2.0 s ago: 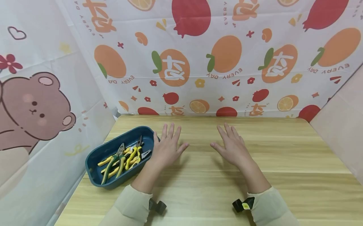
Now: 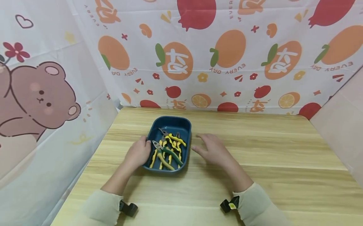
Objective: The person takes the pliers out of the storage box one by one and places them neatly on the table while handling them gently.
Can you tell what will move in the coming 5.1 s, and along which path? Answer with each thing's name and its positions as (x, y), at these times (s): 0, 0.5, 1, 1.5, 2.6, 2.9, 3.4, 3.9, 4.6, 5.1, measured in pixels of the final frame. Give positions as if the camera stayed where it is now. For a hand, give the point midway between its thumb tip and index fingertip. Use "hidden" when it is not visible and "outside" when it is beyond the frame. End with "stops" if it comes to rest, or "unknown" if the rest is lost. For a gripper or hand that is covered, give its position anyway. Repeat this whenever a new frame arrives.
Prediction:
dark blue plastic storage box: (168, 145) (177, 143) stops
yellow-black needle-nose pliers: (171, 138) (171, 138) (171, 138) (171, 138) (173, 134) (173, 134) (173, 124) (189, 118) (208, 125) (205, 138)
left hand: (139, 141) (147, 137) (151, 136) (151, 135) unknown
right hand: (184, 143) (185, 145) (187, 144) (186, 143) (163, 137) (163, 137) (165, 124) (178, 115) (199, 125) (198, 141)

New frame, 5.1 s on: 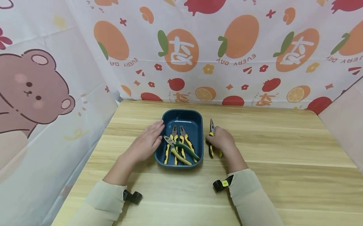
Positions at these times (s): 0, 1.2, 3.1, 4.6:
right hand: (202, 138) (200, 139) (200, 138) (162, 150)

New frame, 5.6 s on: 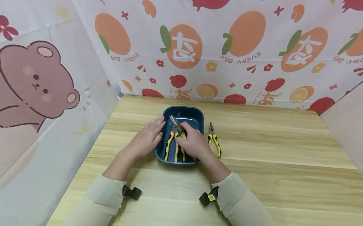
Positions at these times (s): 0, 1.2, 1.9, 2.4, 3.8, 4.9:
green-handled pliers: (180, 131) (228, 126) (230, 137) (229, 138) stops
right hand: (167, 132) (215, 126) (218, 136) stops

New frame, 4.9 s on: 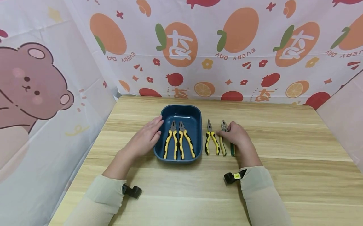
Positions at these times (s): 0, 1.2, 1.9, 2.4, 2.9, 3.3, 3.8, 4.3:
yellow-black combination pliers: (184, 137) (182, 137) (182, 132) (181, 134) (177, 131) (176, 127) (192, 121) (220, 118)
right hand: (214, 132) (167, 132) (166, 139) (165, 137) (164, 128) (162, 126) (176, 119) (205, 116)

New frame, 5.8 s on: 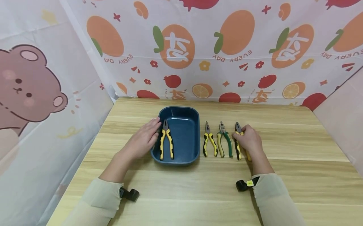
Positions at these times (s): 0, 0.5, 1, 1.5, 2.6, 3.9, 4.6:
yellow-black combination pliers: (166, 137) (166, 137) (166, 137) (166, 137) (168, 135) (175, 130) (186, 120)
right hand: (229, 133) (228, 133) (228, 132) (228, 130) (153, 155) (164, 131) (170, 111)

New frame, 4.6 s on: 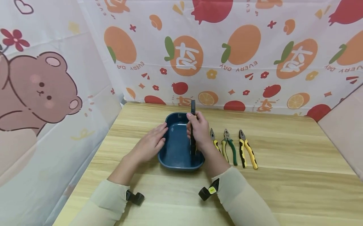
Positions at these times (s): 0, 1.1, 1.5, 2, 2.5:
yellow-black combination pliers: (193, 124) (260, 136) (262, 144) (262, 144) hidden
right hand: (178, 115) (248, 133) (251, 139) (251, 138) unknown

